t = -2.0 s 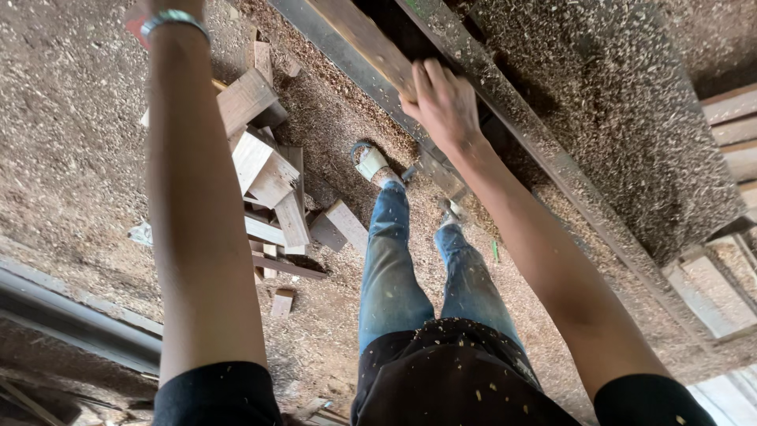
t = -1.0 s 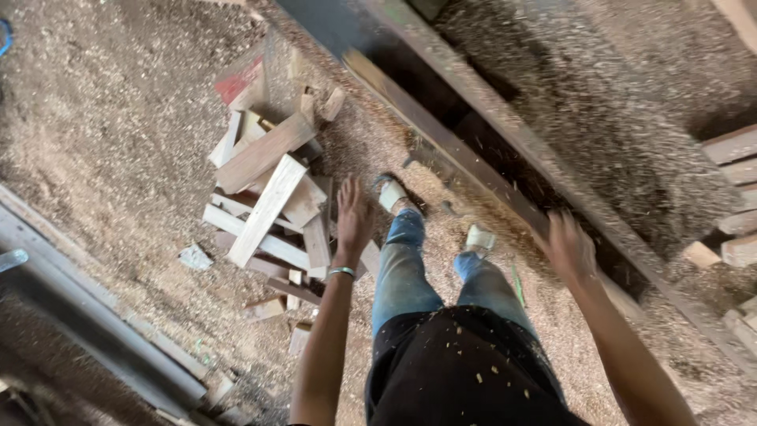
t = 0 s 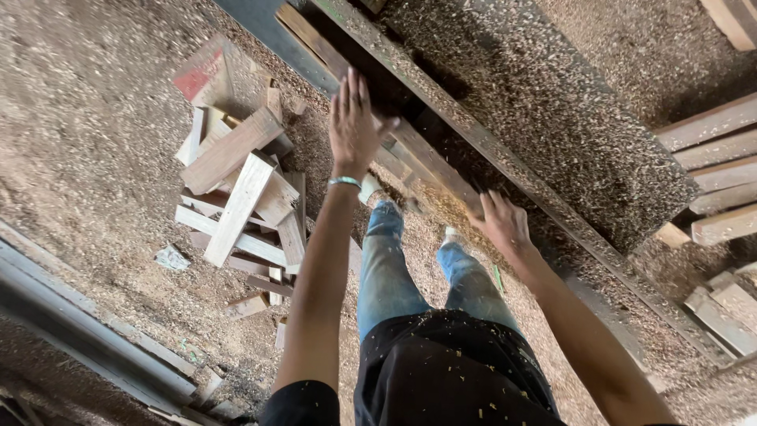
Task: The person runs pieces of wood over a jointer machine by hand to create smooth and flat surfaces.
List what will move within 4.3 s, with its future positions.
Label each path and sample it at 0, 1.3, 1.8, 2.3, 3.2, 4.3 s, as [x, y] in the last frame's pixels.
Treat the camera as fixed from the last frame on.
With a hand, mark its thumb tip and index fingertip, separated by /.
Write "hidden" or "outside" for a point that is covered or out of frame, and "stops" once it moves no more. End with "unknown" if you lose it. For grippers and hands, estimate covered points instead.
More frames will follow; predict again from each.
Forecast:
long pale wooden plank: [396, 128] [359, 33] [416, 112] [451, 145] [578, 210] [500, 143]
left hand: [401, 119]/[360, 72] [287, 213]/[285, 206] [289, 115]/[315, 106] [485, 173]/[454, 166] [490, 161]/[496, 123] [407, 96]/[406, 58]
right hand: [469, 213]/[487, 194] [311, 42]/[314, 3] [399, 128]/[388, 129] [525, 247]/[539, 216] [589, 233]/[599, 220] [522, 180]/[526, 159]

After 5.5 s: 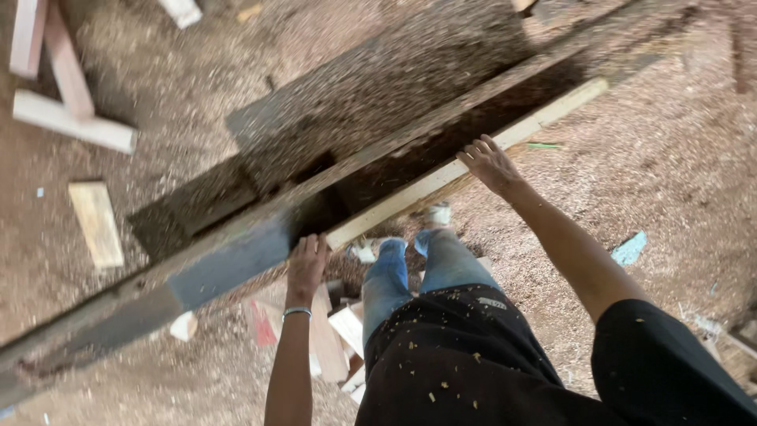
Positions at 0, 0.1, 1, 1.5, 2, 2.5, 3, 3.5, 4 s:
long pale wooden plank: [455, 172] [468, 156] [459, 156] [442, 166] [411, 168] [410, 159] [395, 177] [382, 187] [355, 202]
left hand: [328, 250]/[321, 232] [336, 242]/[329, 225] [349, 222]/[340, 206] [342, 242]/[330, 229] [303, 252]/[291, 240] [349, 226]/[344, 196] [360, 225]/[368, 197] [335, 242]/[342, 216] [300, 264]/[307, 237]
right hand: [473, 163]/[460, 150] [477, 156]/[478, 133] [460, 142]/[463, 149] [466, 136]/[477, 150] [420, 143]/[432, 149] [459, 131]/[493, 120] [462, 109]/[488, 94] [439, 127]/[472, 117] [400, 147]/[433, 134]

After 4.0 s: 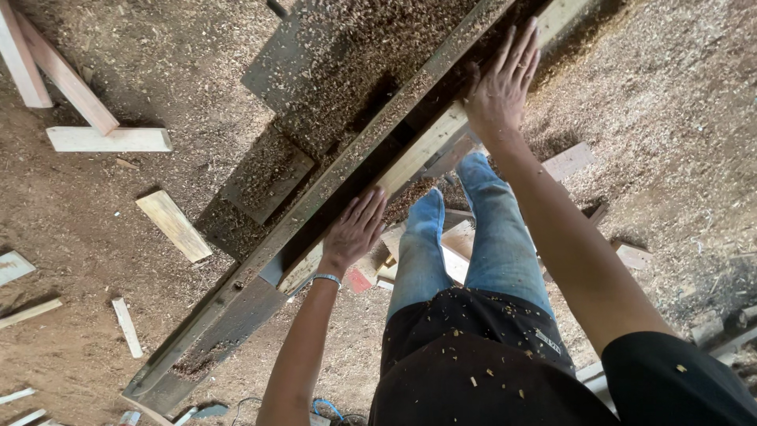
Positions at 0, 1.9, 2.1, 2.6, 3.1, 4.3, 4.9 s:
long pale wooden plank: [432, 142] [429, 156] [419, 170] [394, 196] [367, 211] [302, 260] [312, 210]
left hand: [385, 223]/[386, 194] [429, 202]/[430, 169] [415, 217]/[415, 186] [391, 243]/[391, 214] [363, 253]/[367, 227] [307, 298]/[301, 266] [322, 217]/[305, 187]
right hand: [477, 57]/[522, 25] [521, 80]/[570, 8] [500, 95]/[565, 31] [472, 126]/[534, 55] [449, 139]/[498, 87] [386, 205]/[406, 158] [518, 175]/[519, 172]

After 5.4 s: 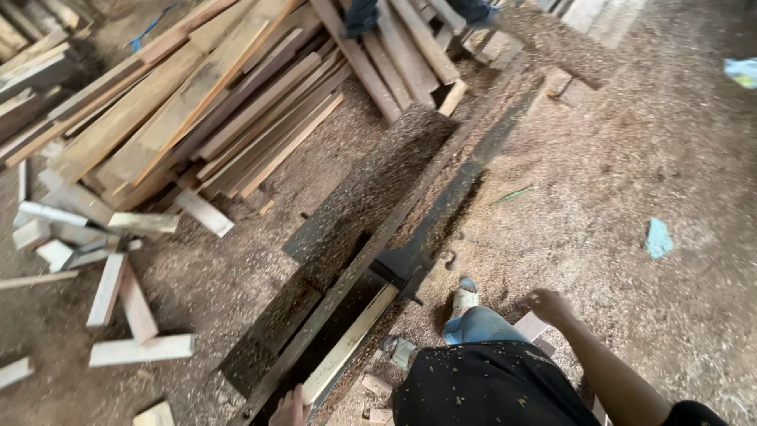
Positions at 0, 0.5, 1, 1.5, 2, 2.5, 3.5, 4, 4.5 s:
long pale wooden plank: [317, 381] [360, 353] [372, 358] [383, 373] [389, 375] [382, 400] outside outside outside
left hand: [317, 396]/[301, 372] [350, 381]/[339, 354] [373, 396]/[355, 370] [391, 415]/[365, 395] [392, 408]/[371, 389] outside/[382, 408] outside outside outside
right hand: [517, 295]/[519, 295] [395, 333]/[383, 297] [402, 331]/[382, 296] [398, 350]/[391, 317] [387, 340]/[396, 314] [377, 334]/[394, 316] [514, 320]/[515, 318] [520, 291]/[521, 285] [546, 254]/[543, 256]

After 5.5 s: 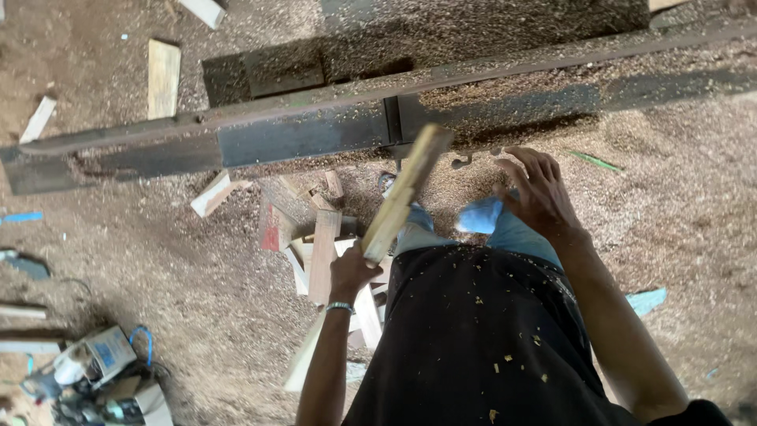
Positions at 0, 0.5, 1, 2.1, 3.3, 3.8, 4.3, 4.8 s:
long pale wooden plank: [373, 246] [423, 229] [466, 215] [515, 239] [531, 177] [588, 175] [613, 174] [646, 162]
left hand: [383, 272]/[363, 252] [443, 231]/[443, 197] [567, 257]/[534, 233] [550, 351]/[523, 343] [545, 287]/[524, 278] [582, 295]/[550, 283] [593, 297]/[568, 283] [612, 292]/[580, 271]
right hand: [495, 190]/[502, 162] [540, 208]/[540, 179] [554, 235]/[541, 225] outside [738, 308]/[720, 297] [756, 330]/[738, 317] outside/[749, 320] outside

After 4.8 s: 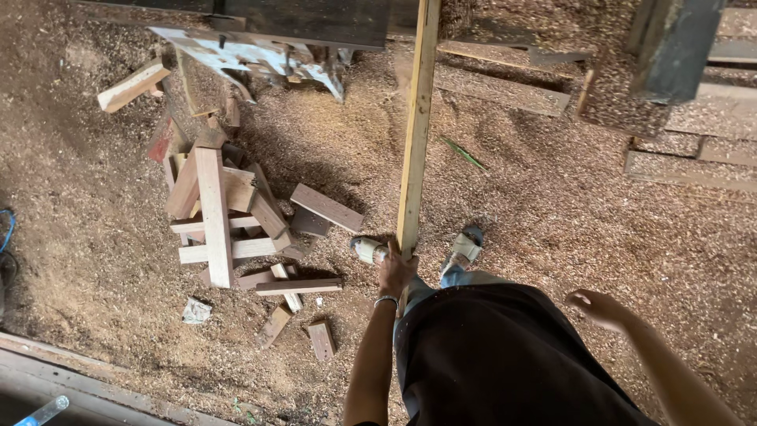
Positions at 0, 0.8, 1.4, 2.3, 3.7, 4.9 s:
long pale wooden plank: [418, 124] [453, 116] [474, 123] [365, 223] [317, 209] [317, 209]
left hand: [413, 257]/[392, 235] [421, 252]/[398, 231] [421, 250]/[409, 237] [394, 318]/[376, 322] [405, 239]/[403, 240] [418, 240]/[413, 242]
right hand: [561, 294]/[558, 293] [559, 296]/[557, 292] [554, 299]/[551, 298] [558, 292]/[553, 290] [673, 118]/[735, 101] [696, 26]/outside

